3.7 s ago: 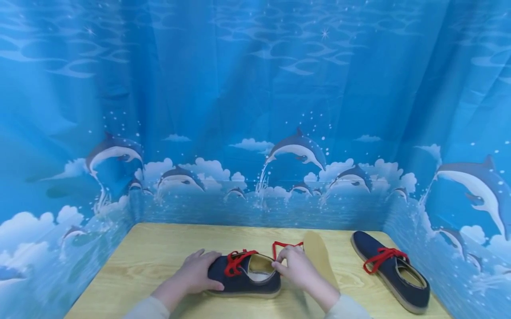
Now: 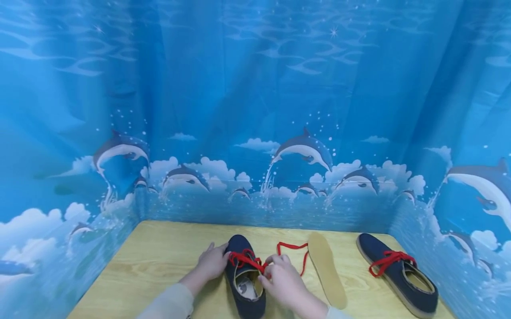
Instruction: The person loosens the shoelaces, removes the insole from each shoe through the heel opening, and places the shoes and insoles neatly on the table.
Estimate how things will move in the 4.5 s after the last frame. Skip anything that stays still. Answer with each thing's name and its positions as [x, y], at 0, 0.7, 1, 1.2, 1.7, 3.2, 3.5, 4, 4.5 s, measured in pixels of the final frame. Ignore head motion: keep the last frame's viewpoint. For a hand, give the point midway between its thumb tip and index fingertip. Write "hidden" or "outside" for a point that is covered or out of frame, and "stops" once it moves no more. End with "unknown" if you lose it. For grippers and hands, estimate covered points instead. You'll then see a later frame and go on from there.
navy shoe with red laces: [244, 276] [239, 275] [240, 275] [240, 275] [241, 275] [216, 273] [204, 271] [190, 271] [173, 269]
left hand: [228, 249] [231, 244] [223, 241] [224, 238] [245, 248] [229, 260] [216, 258] [201, 258] [185, 257]
right hand: [260, 282] [253, 286] [260, 279] [266, 275] [274, 273] [301, 254] [310, 250] [320, 247] [336, 244]

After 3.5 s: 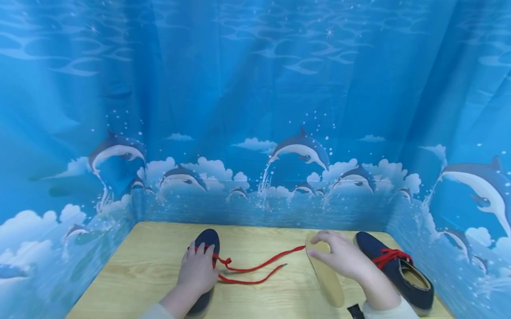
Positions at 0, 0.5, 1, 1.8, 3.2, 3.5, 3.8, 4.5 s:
navy shoe with red laces: [202, 271] [188, 271] [170, 270] [149, 268] [130, 262] stops
left hand: [214, 258] [199, 258] [183, 257] [163, 253] [144, 247] [146, 246] [147, 244] [161, 246]
right hand: [307, 249] [318, 246] [334, 243] [353, 243] [377, 240] [380, 243] [382, 244] unknown

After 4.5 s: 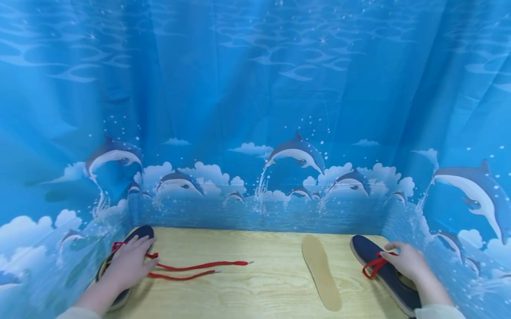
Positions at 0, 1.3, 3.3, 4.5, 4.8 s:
navy shoe with red laces: [390, 277] [389, 276] hidden hidden [364, 274]
left hand: [157, 250] [190, 266] [236, 269] [257, 259] unknown

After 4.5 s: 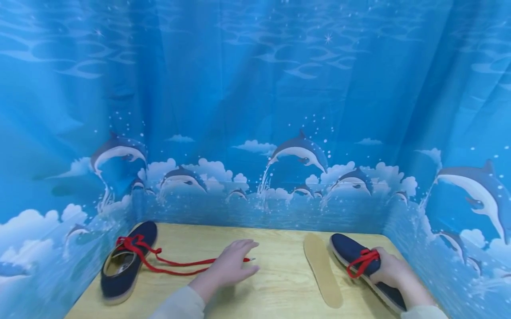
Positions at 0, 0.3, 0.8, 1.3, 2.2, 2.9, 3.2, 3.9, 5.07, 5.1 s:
navy shoe with red laces: hidden [366, 272] [350, 269] [335, 267] [309, 268] [296, 270] [291, 272] [279, 277] [268, 283] [268, 283]

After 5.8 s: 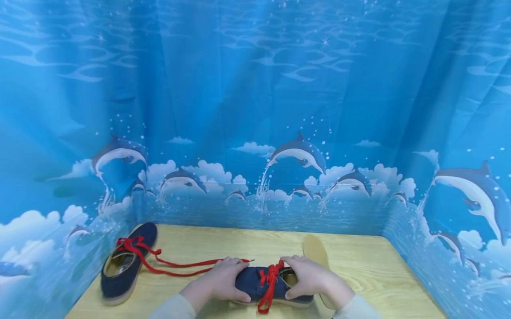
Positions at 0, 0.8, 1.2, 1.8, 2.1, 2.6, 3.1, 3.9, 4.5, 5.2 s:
right hand: [282, 279] [283, 283] [279, 265] [267, 266] [269, 270] [269, 262] [281, 241] [293, 251] [282, 256] [276, 266]

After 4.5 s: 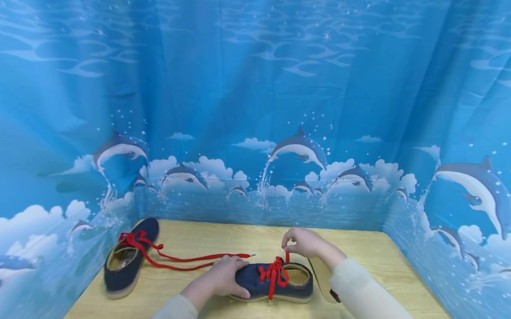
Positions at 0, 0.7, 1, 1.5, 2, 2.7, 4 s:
right hand: [283, 251] [277, 261] [278, 252] [283, 225] [287, 222] [283, 232] [273, 275]

